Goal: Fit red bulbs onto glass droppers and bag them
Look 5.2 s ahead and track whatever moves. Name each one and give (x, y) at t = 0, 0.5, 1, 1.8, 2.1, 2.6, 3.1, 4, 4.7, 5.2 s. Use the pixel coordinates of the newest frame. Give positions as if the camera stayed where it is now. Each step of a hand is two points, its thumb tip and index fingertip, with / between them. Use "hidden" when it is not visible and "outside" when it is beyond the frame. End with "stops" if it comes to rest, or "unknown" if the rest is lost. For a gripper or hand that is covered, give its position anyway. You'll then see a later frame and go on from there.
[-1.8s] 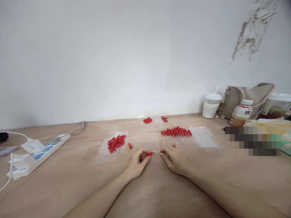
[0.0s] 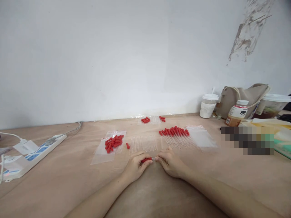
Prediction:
red rubber bulb: (147, 159) (164, 132) hidden hidden hidden hidden hidden hidden hidden hidden
glass dropper tube: (157, 158) (172, 137) hidden hidden hidden hidden hidden hidden hidden hidden
red rubber bulb: hidden hidden hidden hidden hidden hidden (133, 146) (144, 159) (146, 163) (146, 168)
glass dropper tube: hidden hidden hidden hidden hidden (162, 140) (163, 137) (155, 157) (155, 161) (156, 165)
clear bags with pile of red bulbs: (112, 144) (112, 144) (112, 144) (117, 142) (127, 142) (130, 143) (127, 144) stops
left hand: (152, 160)/(153, 161) (150, 163)/(151, 161) (150, 164)/(151, 162) (123, 140)/(124, 135) (132, 140)/(132, 135) (137, 144)/(134, 141) (137, 144)/(135, 147) (147, 159)/(148, 161) (149, 164)/(151, 169) (150, 167)/(151, 169)
right hand: (158, 157)/(159, 163) (169, 136)/(171, 142) (165, 135)/(170, 142) (159, 142)/(160, 142) (162, 141)/(162, 142) (163, 142)/(163, 143) (166, 140)/(165, 142) (161, 158)/(156, 158) (161, 159)/(156, 162) (158, 163)/(160, 169)

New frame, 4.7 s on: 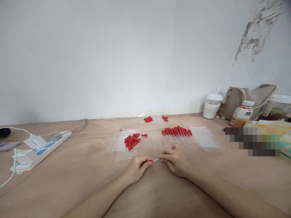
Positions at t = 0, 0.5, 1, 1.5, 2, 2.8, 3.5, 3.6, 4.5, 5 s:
red rubber bulb: (149, 161) (149, 165) (153, 150) (172, 131) hidden hidden hidden hidden hidden hidden
glass dropper tube: (158, 159) (158, 163) (162, 156) (178, 137) hidden hidden hidden hidden hidden hidden
red rubber bulb: (145, 135) (145, 135) (145, 135) (145, 135) (145, 135) (147, 132) (144, 155) (145, 154) (145, 163) (145, 165)
glass dropper tube: hidden hidden hidden hidden hidden (171, 139) (155, 153) (155, 153) (156, 162) (154, 163)
left hand: (152, 161)/(154, 166) (153, 165)/(153, 167) (150, 162)/(150, 147) (149, 163)/(152, 149) (148, 156)/(149, 156) (149, 134)/(148, 133) (148, 156)/(147, 152) (148, 156)/(148, 153) (151, 164)/(151, 165) (151, 168)/(151, 167)
right hand: (164, 157)/(158, 160) (161, 161)/(162, 167) (164, 155)/(166, 161) (175, 133)/(177, 137) (166, 137)/(168, 140) (175, 138)/(172, 139) (161, 155)/(157, 156) (161, 156)/(157, 157) (160, 161)/(161, 167) (158, 161)/(160, 167)

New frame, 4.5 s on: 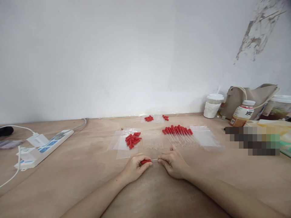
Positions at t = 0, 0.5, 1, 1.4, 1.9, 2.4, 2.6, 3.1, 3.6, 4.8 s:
red rubber bulb: (146, 161) (146, 163) (160, 131) (165, 131) (164, 131) hidden hidden hidden hidden hidden
glass dropper tube: (156, 160) (155, 162) (168, 139) (169, 138) hidden hidden hidden hidden hidden hidden
red rubber bulb: hidden hidden hidden hidden hidden hidden (132, 134) (142, 141) (147, 149) (147, 159)
glass dropper tube: hidden hidden hidden hidden hidden hidden (161, 140) (168, 138) (157, 149) (157, 157)
left hand: (151, 163)/(152, 163) (152, 166)/(151, 165) (146, 157)/(147, 147) (147, 159)/(149, 156) (147, 158)/(149, 156) (136, 139)/(135, 137) (136, 135)/(134, 133) (140, 141)/(143, 137) (148, 150)/(147, 150) (151, 160)/(152, 162)
right hand: (161, 159)/(162, 165) (159, 160)/(160, 166) (169, 142)/(168, 146) (169, 136)/(171, 140) (166, 135)/(170, 140) (162, 138)/(164, 141) (163, 138)/(165, 141) (169, 138)/(167, 138) (162, 151)/(158, 152) (162, 157)/(159, 161)

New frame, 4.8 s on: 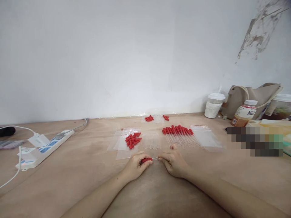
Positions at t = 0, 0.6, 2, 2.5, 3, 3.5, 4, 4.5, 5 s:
red rubber bulb: (147, 160) (146, 157) (162, 132) (162, 132) hidden hidden hidden hidden hidden
red rubber bulb: hidden hidden hidden (135, 138) (146, 144) (149, 150) (148, 152) (148, 160) (146, 157)
glass dropper tube: hidden hidden hidden (160, 140) (167, 139) (159, 148) (157, 152) (157, 158) (155, 156)
left hand: (151, 161)/(152, 162) (151, 160)/(150, 159) (145, 151)/(145, 150) (139, 139)/(137, 138) (147, 144)/(146, 145) (152, 151)/(153, 150) (152, 154)/(153, 155) (153, 162)/(153, 162) (153, 161)/(150, 158)
right hand: (162, 158)/(159, 162) (158, 157)/(158, 160) (162, 139)/(164, 143) (162, 138)/(164, 141) (169, 141)/(166, 141) (164, 151)/(161, 153) (162, 152)/(159, 157) (162, 157)/(159, 160) (159, 156)/(157, 159)

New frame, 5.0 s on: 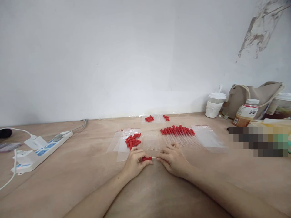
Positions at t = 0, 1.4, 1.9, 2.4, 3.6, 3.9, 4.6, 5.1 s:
red rubber bulb: hidden hidden (135, 133) (147, 159) (150, 162) (149, 162) stops
glass dropper tube: hidden hidden (158, 142) (167, 144) (160, 160) (159, 160) (159, 162) (159, 162)
left hand: (154, 163)/(152, 160) (137, 138)/(136, 140) (138, 131)/(135, 133) (149, 164)/(148, 156) (153, 162)/(156, 167) (154, 163)/(155, 166) (154, 165)/(154, 167) (155, 167)/(155, 166)
right hand: (161, 158)/(159, 161) (160, 139)/(161, 136) (160, 141)/(161, 134) (170, 145)/(167, 146) (165, 158)/(159, 159) (165, 157)/(161, 161) (161, 161)/(164, 168) (160, 162)/(161, 167)

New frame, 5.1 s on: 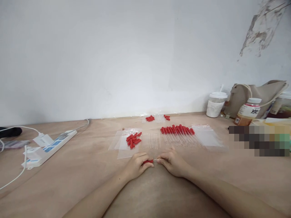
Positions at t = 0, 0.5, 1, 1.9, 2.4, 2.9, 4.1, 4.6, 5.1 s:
red rubber bulb: (148, 162) (174, 131) (171, 131) hidden hidden hidden hidden hidden hidden
glass dropper tube: (158, 160) (180, 137) hidden hidden hidden hidden hidden hidden hidden
red rubber bulb: hidden hidden hidden (126, 143) (127, 145) (147, 159) (150, 161) (151, 161) (155, 147)
glass dropper tube: hidden hidden hidden (161, 137) (171, 145) (165, 149) (160, 159) (160, 160) (165, 152)
left hand: (154, 164)/(154, 163) (150, 159)/(149, 161) (150, 162)/(143, 166) (131, 142)/(127, 145) (132, 145)/(130, 147) (148, 159)/(149, 159) (154, 161)/(155, 165) (155, 162)/(156, 164) (149, 159)/(149, 149)
right hand: (159, 159)/(159, 165) (172, 136)/(173, 139) (168, 133)/(170, 133) (163, 137)/(165, 139) (172, 148)/(173, 150) (170, 151)/(167, 151) (163, 157)/(160, 160) (161, 158)/(161, 165) (167, 153)/(167, 156)

